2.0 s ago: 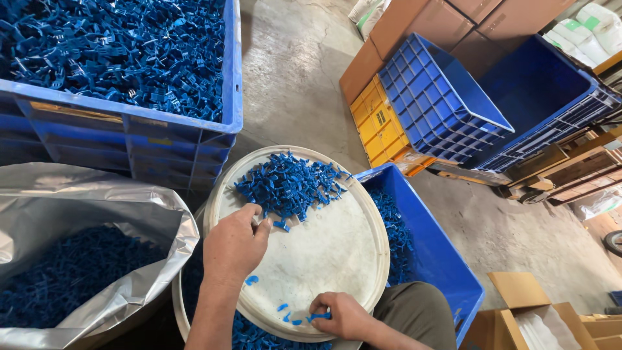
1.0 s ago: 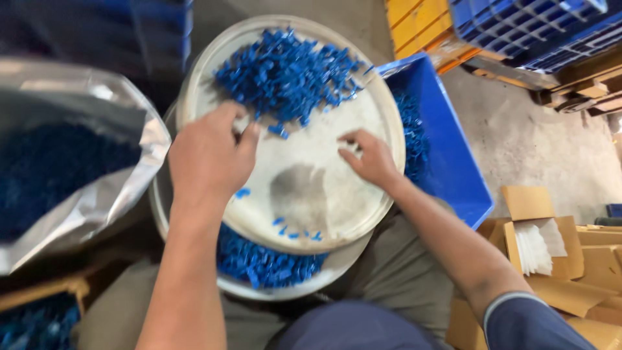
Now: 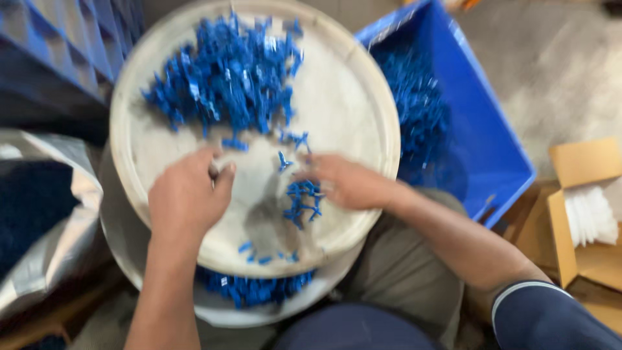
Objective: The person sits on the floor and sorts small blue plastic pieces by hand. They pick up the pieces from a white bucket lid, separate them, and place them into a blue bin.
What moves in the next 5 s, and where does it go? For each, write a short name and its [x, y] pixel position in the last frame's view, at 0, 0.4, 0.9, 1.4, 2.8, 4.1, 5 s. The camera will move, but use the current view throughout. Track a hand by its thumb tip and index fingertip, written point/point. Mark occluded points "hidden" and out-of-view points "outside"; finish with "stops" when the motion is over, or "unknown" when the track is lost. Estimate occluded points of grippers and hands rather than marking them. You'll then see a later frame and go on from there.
handful of blue plastic clips: [303, 199] [294, 215] [289, 224] [277, 207] [263, 201] hidden [240, 182]
left hand: [233, 168]/[220, 157] [267, 187]/[259, 179] [298, 207]/[282, 202] [287, 211]/[264, 209] [271, 172]/[273, 180] [252, 193]/[250, 193] [263, 172]/[259, 178]
right hand: [329, 195]/[302, 179] [324, 194]/[325, 178] [301, 194]/[296, 188] [303, 177]/[305, 171] [301, 167]/[309, 160] [296, 157]/[291, 142] [299, 195]/[290, 189]

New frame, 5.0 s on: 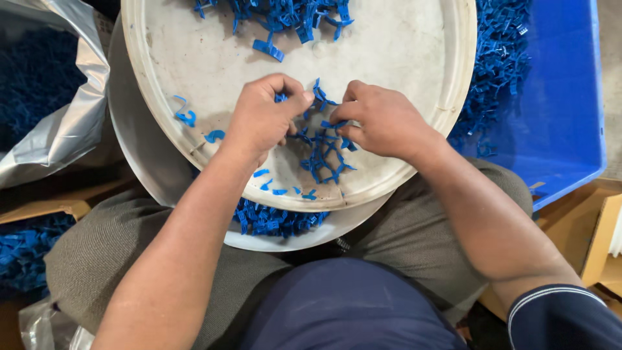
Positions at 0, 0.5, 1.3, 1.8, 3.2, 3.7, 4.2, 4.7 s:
handful of blue plastic clips: [283, 100] [310, 120] [321, 115] [283, 104] [315, 105] [276, 101] [310, 119] [314, 119]
left hand: [311, 94]/[305, 100] [338, 102]/[340, 110] [331, 113]/[324, 114] [288, 79]/[283, 81] [337, 117]/[333, 120] [294, 73]/[291, 76] [335, 110]/[327, 131] [332, 118]/[324, 132]
right hand: [343, 131]/[335, 123] [340, 123]/[339, 106] [357, 118]/[350, 106] [341, 111]/[336, 98] [345, 122]/[339, 95] [331, 153]/[337, 143] [340, 121]/[344, 110] [344, 95]/[347, 97]

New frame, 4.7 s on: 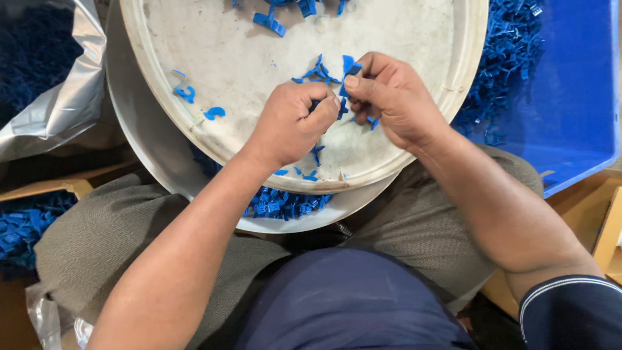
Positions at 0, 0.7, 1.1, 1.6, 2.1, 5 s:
handful of blue plastic clips: [317, 105] [276, 92] [289, 105] [300, 101] [298, 91] hidden
left hand: [336, 104]/[328, 119] [285, 43]/[282, 65] [312, 76]/[308, 94] [329, 115]/[321, 113] [326, 76]/[320, 91] unknown
right hand: [350, 81]/[353, 83] [319, 160]/[319, 144] [356, 124]/[350, 106] [353, 122]/[352, 109] [356, 118]/[354, 103] [318, 154]/[324, 141]

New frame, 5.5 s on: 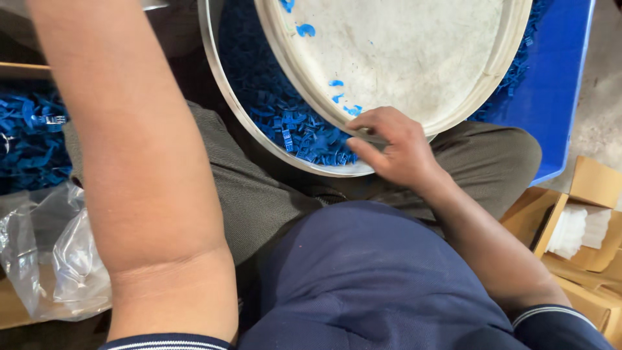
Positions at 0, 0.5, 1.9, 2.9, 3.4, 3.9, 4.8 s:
handful of blue plastic clips: hidden hidden hidden hidden outside [381, 53] [384, 84]
right hand: [356, 141]/[357, 126] [438, 145]/[442, 137] [419, 184]/[420, 172] outside outside [409, 71]/[416, 50] [443, 87]/[444, 83]

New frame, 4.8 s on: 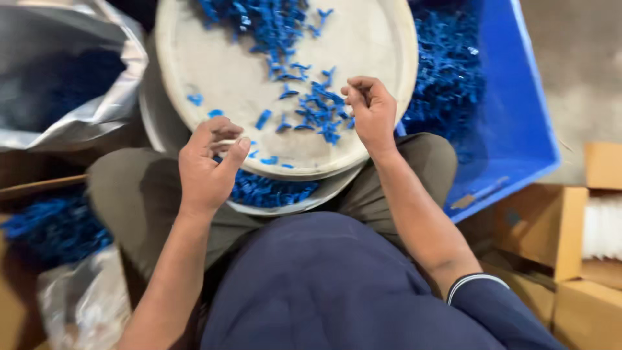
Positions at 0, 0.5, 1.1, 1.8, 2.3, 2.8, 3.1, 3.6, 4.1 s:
handful of blue plastic clips: [319, 110] [319, 110] [319, 110] [319, 110] [319, 110] [263, 123] [283, 128] [290, 154] [264, 137]
left hand: [240, 146]/[230, 133] [266, 139]/[260, 133] [271, 131]/[275, 128] [252, 121]/[254, 115] [251, 119]/[259, 113] [261, 117]/[268, 121] [288, 142]/[285, 142] [292, 144]/[292, 153] [272, 132]/[268, 124]
right hand: [354, 98]/[356, 93] [337, 107]/[343, 82] [281, 140]/[277, 132] [333, 92]/[338, 77] [299, 78]/[299, 64] [259, 149]/[250, 110] [270, 142]/[275, 118] [297, 109]/[305, 109] [304, 98]/[301, 89]

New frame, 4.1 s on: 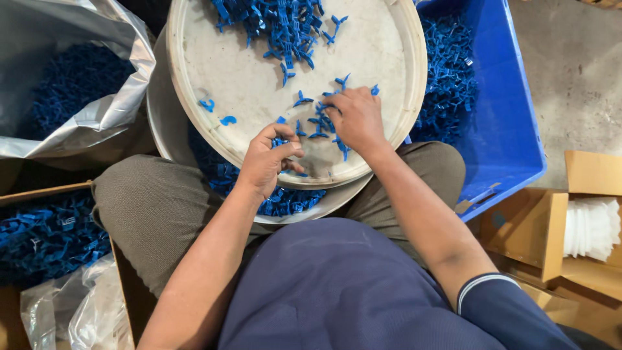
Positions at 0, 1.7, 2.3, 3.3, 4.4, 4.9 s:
handful of blue plastic clips: [280, 148] [308, 132] [275, 151] [283, 158] [299, 159] [296, 162]
left hand: [298, 145]/[293, 136] [310, 131]/[301, 131] [292, 138]/[283, 140] [285, 134]/[287, 132] [309, 144]/[310, 150] [312, 154]/[316, 159]
right hand: [328, 113]/[326, 104] [310, 154]/[313, 140] [328, 129]/[327, 119] [332, 115]/[330, 114] [318, 164]/[321, 154] [318, 164]/[324, 157]

